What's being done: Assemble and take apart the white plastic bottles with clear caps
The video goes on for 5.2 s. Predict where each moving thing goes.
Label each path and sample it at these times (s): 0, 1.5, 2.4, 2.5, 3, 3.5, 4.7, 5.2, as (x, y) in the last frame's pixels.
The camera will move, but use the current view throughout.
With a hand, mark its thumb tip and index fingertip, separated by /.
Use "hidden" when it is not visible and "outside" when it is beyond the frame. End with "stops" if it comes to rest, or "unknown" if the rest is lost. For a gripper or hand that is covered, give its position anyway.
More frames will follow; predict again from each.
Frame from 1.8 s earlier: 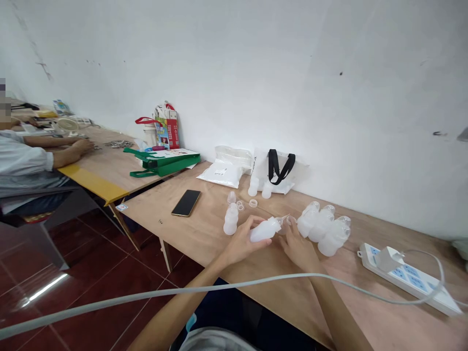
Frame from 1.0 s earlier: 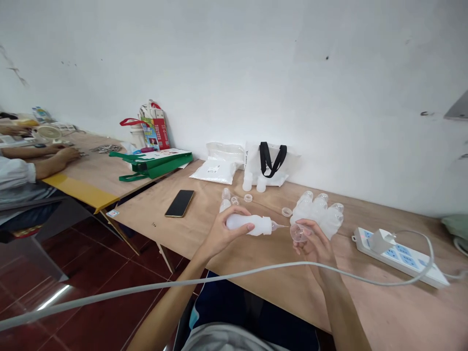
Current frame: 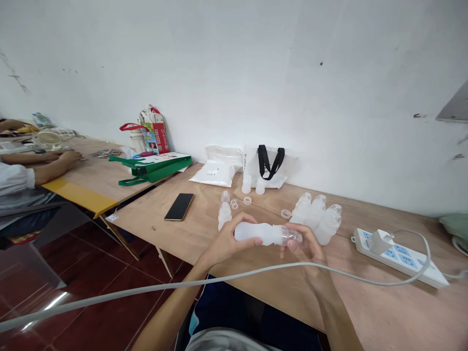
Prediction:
white plastic bottle: (258, 233) (254, 235) (256, 240) (256, 241) (261, 231) (263, 236) (265, 222) (265, 222)
clear bottle cap: (292, 237) (290, 240) (294, 251) (294, 252) (290, 229) (267, 229) (267, 212) (267, 212)
white plastic bottle with clear cap: (224, 214) (224, 214) (224, 214) (224, 214) (224, 214) (224, 214) (241, 219) (251, 218)
left hand: (263, 242)/(256, 227) (260, 241)/(252, 226) (263, 246)/(249, 231) (263, 248)/(249, 232) (263, 233)/(254, 229) (270, 251)/(268, 233) (244, 231)/(240, 219) (252, 233)/(249, 222)
right hand: (289, 240)/(287, 230) (300, 240)/(287, 229) (302, 251)/(273, 226) (300, 255)/(273, 228) (299, 227)/(287, 219) (265, 246)/(267, 225) (267, 248)/(265, 249) (266, 250)/(263, 237)

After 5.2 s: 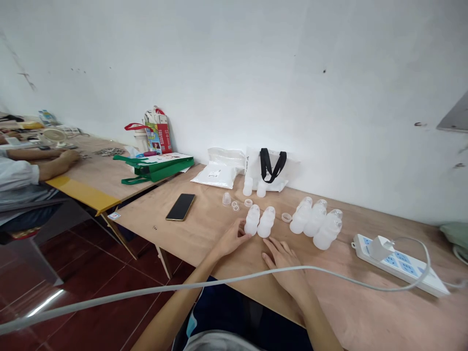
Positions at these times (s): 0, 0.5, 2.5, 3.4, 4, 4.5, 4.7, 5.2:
left hand: (253, 235)/(249, 224) (243, 234)/(246, 224) (253, 204)/(248, 213) (252, 202)/(247, 213) (251, 200)/(245, 212) (254, 201)/(248, 212) (254, 203)/(248, 212) (245, 197)/(247, 211)
right hand: (266, 253)/(264, 239) (280, 249)/(271, 249) (286, 223)/(293, 232) (281, 220)/(291, 230) (292, 220)/(281, 234) (289, 216)/(284, 228) (290, 221)/(299, 235) (284, 219)/(285, 218)

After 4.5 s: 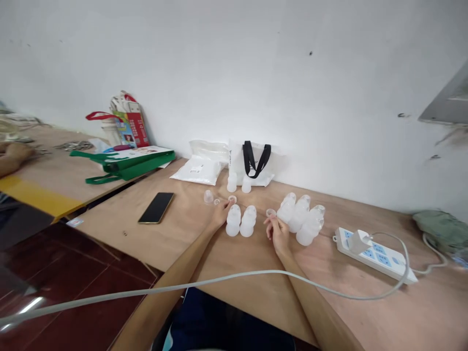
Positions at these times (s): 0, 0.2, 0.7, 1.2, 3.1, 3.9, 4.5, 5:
white plastic bottle: (248, 222) (248, 222) (248, 222) (252, 218) (294, 230) stops
white plastic bottle with clear cap: (233, 220) (233, 220) (233, 220) (239, 217) (280, 227) stops
white plastic screw ring: (271, 213) (271, 213) (271, 213) (271, 213) (271, 213) (271, 215) (256, 211) (248, 208)
left hand: (236, 200)/(230, 211) (237, 201)/(231, 211) (227, 196)/(229, 210) (248, 230)/(245, 215) (279, 243)/(273, 234) (267, 224)/(271, 214) (259, 217)/(254, 211) (254, 213)/(245, 207)
right hand: (272, 215)/(267, 227) (272, 220)/(281, 235) (265, 219)/(268, 218) (248, 228)/(254, 212) (289, 240)/(292, 231) (249, 250)/(243, 254) (256, 246)/(249, 252) (256, 246)/(250, 251)

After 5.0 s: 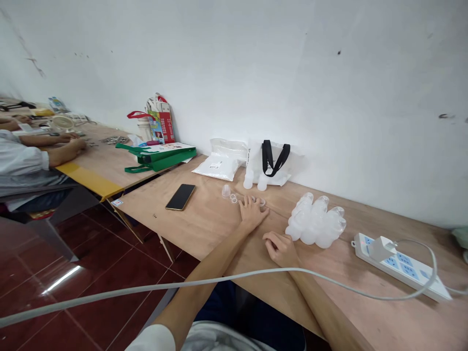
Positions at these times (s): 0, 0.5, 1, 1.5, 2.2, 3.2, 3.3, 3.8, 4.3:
white plastic screw ring: (263, 205) (265, 200) (255, 196) (256, 195) (258, 197) (259, 219) stops
white plastic screw ring: (254, 200) hidden hidden hidden hidden (259, 210) stops
left hand: (269, 209)/(260, 203) (268, 202)/(264, 205) (247, 190)/(252, 195) (245, 189)/(254, 193) (260, 196)/(259, 199) (252, 202)/(251, 202) (249, 203)/(248, 199) (243, 203)/(242, 199) (243, 201)/(245, 202)
right hand: (270, 239)/(264, 243) (271, 238)/(265, 242) (264, 238)/(257, 242) (265, 230)/(260, 233) stops

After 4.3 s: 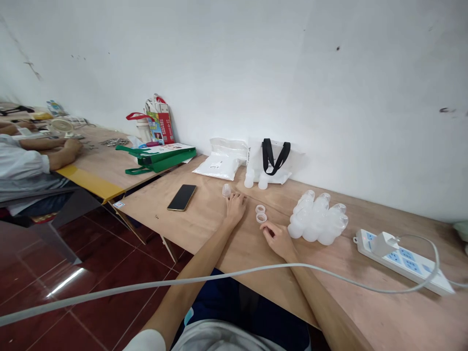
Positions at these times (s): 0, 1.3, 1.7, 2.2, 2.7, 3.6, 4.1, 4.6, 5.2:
white plastic screw ring: (261, 217) (261, 217) (258, 216) hidden hidden (236, 225) stops
white plastic screw ring: (260, 209) (260, 209) (259, 209) (247, 213) (245, 215) stops
clear silicone nipples: (235, 196) hidden hidden hidden hidden (229, 217) stops
clear bottle cap: (227, 190) (227, 190) (227, 190) (227, 190) (227, 190) (220, 189) (234, 190) (248, 209) (266, 236)
left hand: (244, 200)/(246, 201) (255, 209)/(265, 208) (258, 214)/(259, 212) (244, 216)/(246, 217) (241, 219)/(244, 219) (226, 192)/(218, 182) (240, 194)/(236, 188) unknown

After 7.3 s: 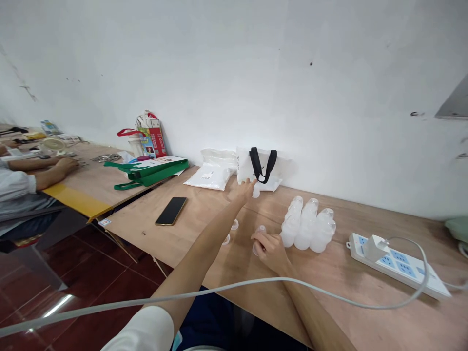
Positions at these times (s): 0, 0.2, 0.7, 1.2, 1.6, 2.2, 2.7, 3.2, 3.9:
clear bottle cap: (257, 249) (257, 249) (257, 249) (257, 249) (257, 249) (260, 246) (262, 235) (263, 232) (262, 240)
pair of open white plastic bottles: hidden (255, 189) (253, 194) (258, 214) (258, 220) (249, 233) stops
right hand: (259, 238)/(251, 243) (259, 239)/(251, 243) (259, 238)/(252, 243) (263, 237)/(255, 240) (263, 237)/(256, 241) (256, 245)/(254, 236) (262, 235)/(259, 230) (263, 227)/(262, 223) (266, 232)/(261, 230)

